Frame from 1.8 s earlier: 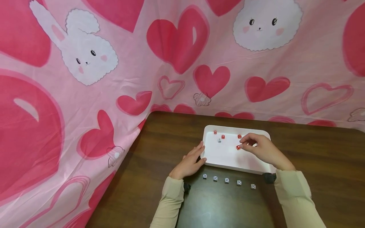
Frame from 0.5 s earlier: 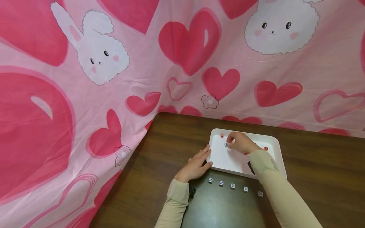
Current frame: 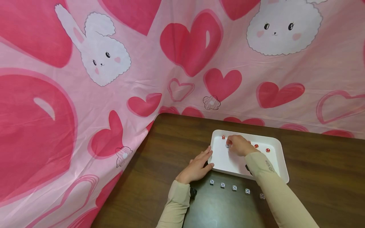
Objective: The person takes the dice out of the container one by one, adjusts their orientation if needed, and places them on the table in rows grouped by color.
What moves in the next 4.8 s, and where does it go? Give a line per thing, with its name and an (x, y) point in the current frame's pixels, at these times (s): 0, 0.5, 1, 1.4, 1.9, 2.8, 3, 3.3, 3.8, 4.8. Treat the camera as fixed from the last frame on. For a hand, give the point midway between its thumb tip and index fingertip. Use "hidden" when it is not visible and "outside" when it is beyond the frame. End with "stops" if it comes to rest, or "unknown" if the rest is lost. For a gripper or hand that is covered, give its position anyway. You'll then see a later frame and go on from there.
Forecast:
white die: (228, 146) (226, 146) (225, 146) (225, 145) (225, 144) (225, 143) (226, 143) (227, 142) (231, 143) (248, 145)
right hand: (231, 147) (228, 147) (227, 147) (227, 147) (226, 146) (225, 147) (225, 146) (227, 145) (230, 145) (246, 147)

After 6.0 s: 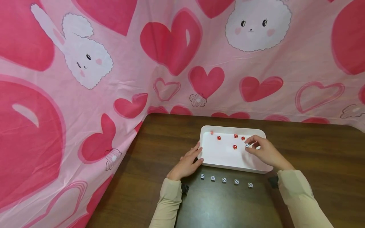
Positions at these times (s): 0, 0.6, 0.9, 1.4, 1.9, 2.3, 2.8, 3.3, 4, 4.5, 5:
white die: (247, 146) (251, 151) (254, 153) (262, 160) (268, 170) (270, 176) (266, 182) (265, 186) stops
right hand: (247, 148) (251, 154) (253, 156) (262, 163) (269, 174) (271, 180) (268, 186) (266, 190) stops

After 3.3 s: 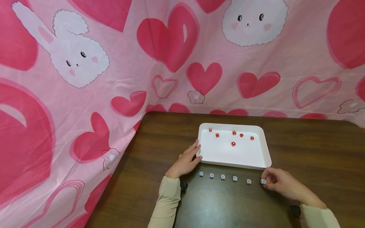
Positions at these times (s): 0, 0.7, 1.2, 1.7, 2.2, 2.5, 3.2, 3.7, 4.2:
right hand: (265, 186) (264, 187) (264, 187) (263, 188) (269, 176) (275, 155) (269, 148) stops

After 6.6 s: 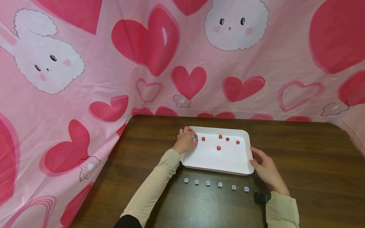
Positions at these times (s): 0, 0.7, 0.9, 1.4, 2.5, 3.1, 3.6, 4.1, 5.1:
red die: (196, 140) (196, 140) (196, 140) (195, 138) (195, 137) (191, 137) (188, 144) (183, 152) (178, 173)
left hand: (197, 141) (197, 142) (197, 142) (195, 141) (195, 139) (193, 139) (189, 145) (184, 155) (179, 177)

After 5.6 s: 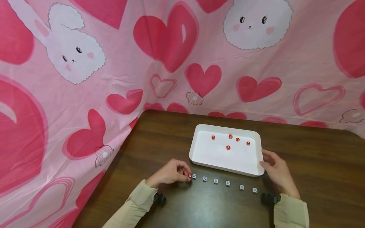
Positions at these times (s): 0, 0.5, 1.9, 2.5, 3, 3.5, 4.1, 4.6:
red die: (190, 176) (190, 182) (192, 188) stops
left hand: (191, 180) (190, 187) (191, 193) (191, 192) (191, 192) (191, 192) (190, 173) (197, 154)

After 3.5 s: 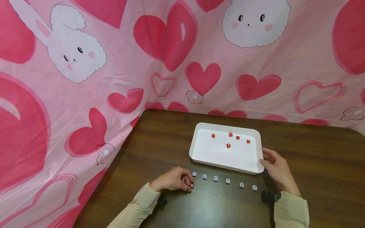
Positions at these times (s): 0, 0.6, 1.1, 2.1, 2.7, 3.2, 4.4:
left hand: (191, 189) (190, 170) (197, 152) (216, 118) (215, 126) (214, 133) (214, 138)

